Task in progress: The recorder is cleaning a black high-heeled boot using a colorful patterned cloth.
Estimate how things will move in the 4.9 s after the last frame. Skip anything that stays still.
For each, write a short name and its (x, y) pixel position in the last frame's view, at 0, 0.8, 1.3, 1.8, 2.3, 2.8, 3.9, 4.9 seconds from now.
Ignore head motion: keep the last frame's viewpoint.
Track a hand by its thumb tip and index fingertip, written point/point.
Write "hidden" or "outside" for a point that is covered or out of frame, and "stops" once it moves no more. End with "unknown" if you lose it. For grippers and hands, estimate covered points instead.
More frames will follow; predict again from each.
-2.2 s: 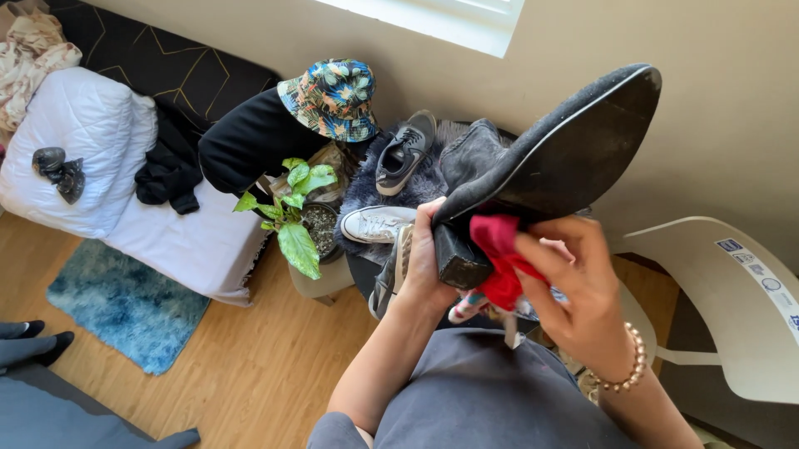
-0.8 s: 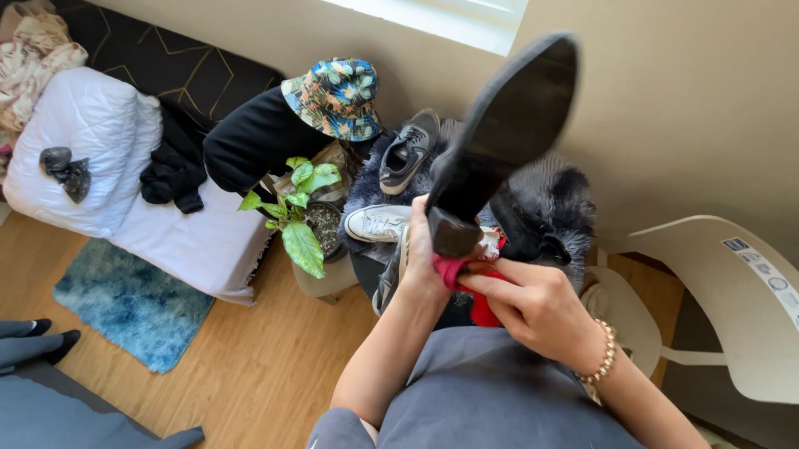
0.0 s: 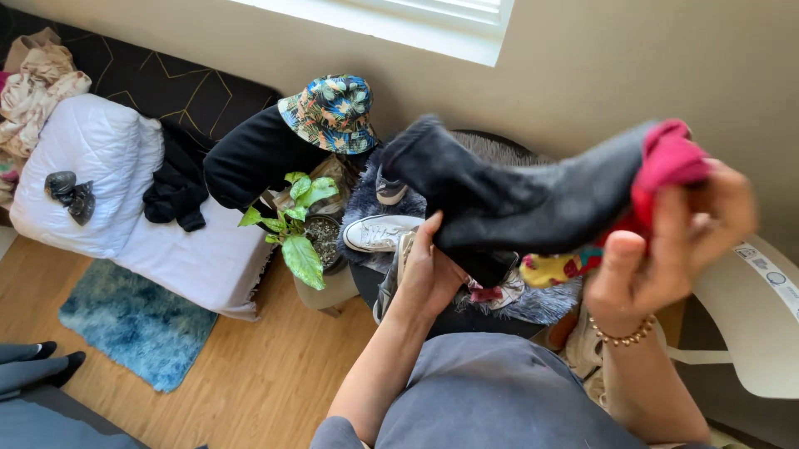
black high-heeled boot: (512, 206) (512, 203) (530, 185) (520, 179) (501, 214) (496, 228) (492, 222) (461, 212)
red colorful patterned cloth: (643, 200) (544, 208) (504, 239) (515, 202) (552, 250) (575, 234) (555, 251) (491, 283)
left hand: (437, 217)/(467, 215) (446, 221)/(468, 231) (457, 198)/(471, 225) (452, 223)/(478, 224) (447, 230)/(478, 232) (438, 229)/(448, 237) (429, 225)/(446, 227) (400, 186)/(434, 186)
right hand: (625, 226)/(655, 165) (539, 211)/(524, 215) (524, 233)/(495, 210) (523, 227)/(510, 214) (596, 179)/(591, 166) (604, 199)/(589, 189) (603, 209)/(583, 209) (521, 285)/(489, 280)

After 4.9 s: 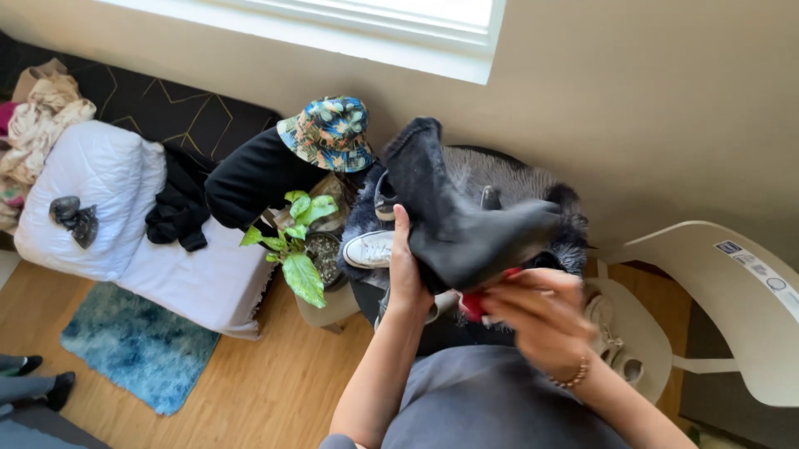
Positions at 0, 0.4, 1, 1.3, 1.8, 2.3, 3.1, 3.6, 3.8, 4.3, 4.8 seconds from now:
black high-heeled boot: (456, 224) (451, 213) (451, 215) (455, 232) (476, 211) (449, 214) (433, 218) (434, 219) (433, 228) (435, 221) (452, 212)
red colorful patterned cloth: (484, 297) (496, 237) (496, 235) (512, 228) (454, 239) (512, 220) (490, 230) (518, 231) (494, 201) (522, 211) (508, 210)
left hand: (394, 202)/(428, 200) (396, 211)/(412, 232) (434, 225)/(435, 240) (463, 244)/(442, 247) (442, 238)/(432, 238) (412, 227)/(413, 223) (404, 221)/(407, 227) (396, 221)/(399, 230) (399, 226)/(399, 233) (395, 216)/(400, 223) (413, 200)/(423, 203)
right hand: (514, 298)/(483, 293) (520, 248)/(481, 241) (506, 219)/(481, 208) (521, 193)/(502, 172) (474, 240)/(456, 227) (523, 225)/(503, 212) (495, 229)/(469, 229) (526, 199)/(510, 187) (494, 218)/(479, 206) (487, 235)/(481, 209) (504, 226)/(493, 208)

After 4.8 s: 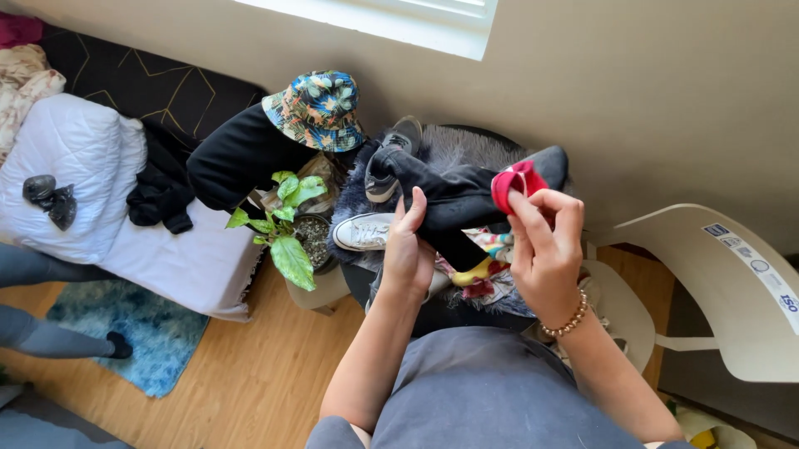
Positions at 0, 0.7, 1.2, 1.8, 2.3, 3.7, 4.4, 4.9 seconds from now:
black high-heeled boot: (452, 200) (433, 188) (423, 191) (422, 202) (407, 193) (420, 198) (413, 197) (439, 208)
red colorful patterned cloth: (512, 200) (473, 214) (449, 215) (486, 238) (508, 262) (489, 299) (497, 289) (497, 289)
left hand: (413, 187)/(422, 190) (408, 185)/(421, 173) (398, 184)/(412, 173) (383, 179)/(426, 183) (364, 179)/(409, 180) (372, 185)/(416, 177) (358, 183)/(402, 175) (415, 190)/(418, 181)
right hand: (507, 215)/(497, 196) (485, 249)/(460, 247) (472, 247)/(441, 248) (507, 244)/(483, 250) (539, 243)/(537, 231) (481, 249)/(482, 248) (513, 237)/(502, 226) (502, 236)/(497, 228)

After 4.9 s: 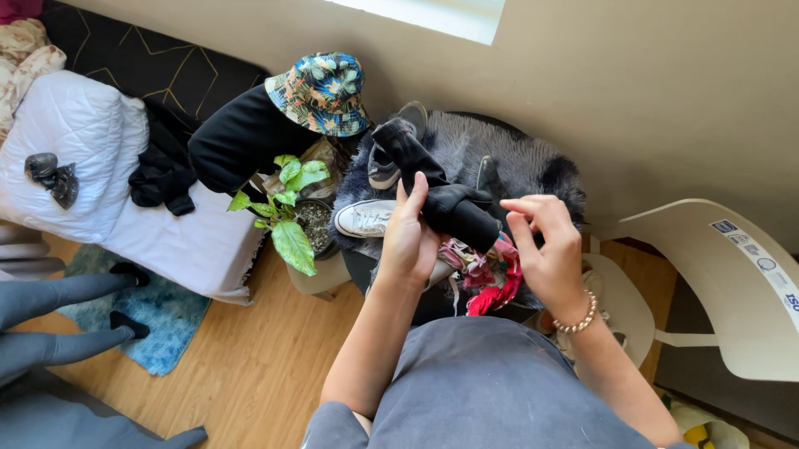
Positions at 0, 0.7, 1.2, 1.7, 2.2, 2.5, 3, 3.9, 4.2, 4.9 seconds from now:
black high-heeled boot: (439, 193) (437, 214) (431, 196) (435, 185) (470, 168) (445, 160) (448, 154) (455, 155) (449, 157) (441, 161)
red colorful patterned cloth: (496, 277) (490, 267) (505, 242) (532, 219) (535, 193) (513, 211) (507, 218) (489, 203) (505, 212) (517, 204)
left hand: (415, 175)/(419, 165) (429, 196)/(425, 190) (424, 185)/(417, 170) (436, 191)/(429, 173) (506, 225)/(491, 195) (471, 194)/(468, 189) (488, 211)/(469, 204) (471, 197)/(484, 207) (479, 203)/(476, 207) (471, 195)/(472, 195)
right hand: (503, 223)/(498, 214) (504, 290)/(513, 266) (517, 227)/(520, 217) (557, 180)/(555, 154) (522, 193)/(540, 140) (529, 221)/(538, 181) (522, 216)/(522, 218) (488, 224)/(499, 214) (539, 191)/(538, 183) (551, 191)/(595, 140)

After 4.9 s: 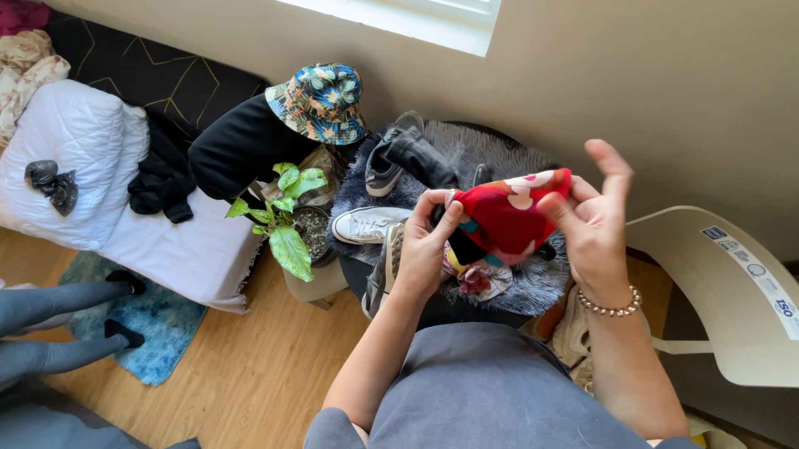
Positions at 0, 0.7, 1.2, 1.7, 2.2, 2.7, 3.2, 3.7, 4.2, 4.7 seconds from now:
black high-heeled boot: (434, 172) (411, 180) (433, 185) (429, 168) (444, 178) (440, 163) (440, 192) (441, 190) (451, 186) (442, 184)
red colorful patterned cloth: (507, 215) (522, 209) (473, 247) (482, 214) (513, 223) (484, 227) (514, 218) (571, 228) (551, 225) (500, 246)
left hand: (463, 205)/(464, 205) (439, 200)/(438, 190) (406, 190)/(467, 204) (454, 226)/(462, 212) (447, 226)/(474, 205) (459, 222)/(442, 171) (437, 221)/(427, 173) (482, 245)/(469, 212) (492, 252)/(488, 238) (476, 233)/(480, 217)
right hand: (540, 202)/(581, 153) (559, 177)/(559, 179) (511, 280)/(496, 293) (511, 191)/(515, 183) (546, 192)/(546, 193) (473, 238)/(502, 229) (507, 217)/(535, 192) (594, 223)/(579, 180) (569, 216)/(575, 198) (503, 225)/(508, 224)

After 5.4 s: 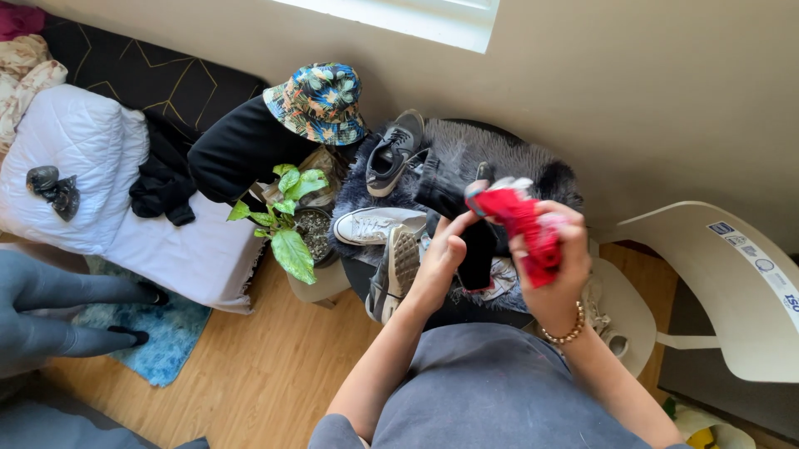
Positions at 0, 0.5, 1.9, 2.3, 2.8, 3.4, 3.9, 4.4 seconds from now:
black high-heeled boot: (459, 212) (427, 182) hidden (409, 196) (413, 184) (410, 186) (409, 187) (416, 190)
red colorful patterned cloth: (522, 227) (468, 241) (454, 232) (456, 221) (454, 222) (454, 229) (449, 217) (454, 218)
left hand: (458, 233)/(475, 202) (425, 200)/(467, 216) (395, 203)/(450, 228) (392, 221)/(451, 191) (431, 221)/(457, 222) (420, 212)/(450, 260) (400, 192)/(456, 229) (430, 219)/(469, 229)
right hand: (505, 233)/(534, 224) (495, 237)/(487, 222) (478, 244)/(467, 236) (455, 254)/(462, 240) (469, 254)/(468, 239) (486, 221)/(486, 207) (452, 243)/(450, 245) (473, 217)/(468, 211)

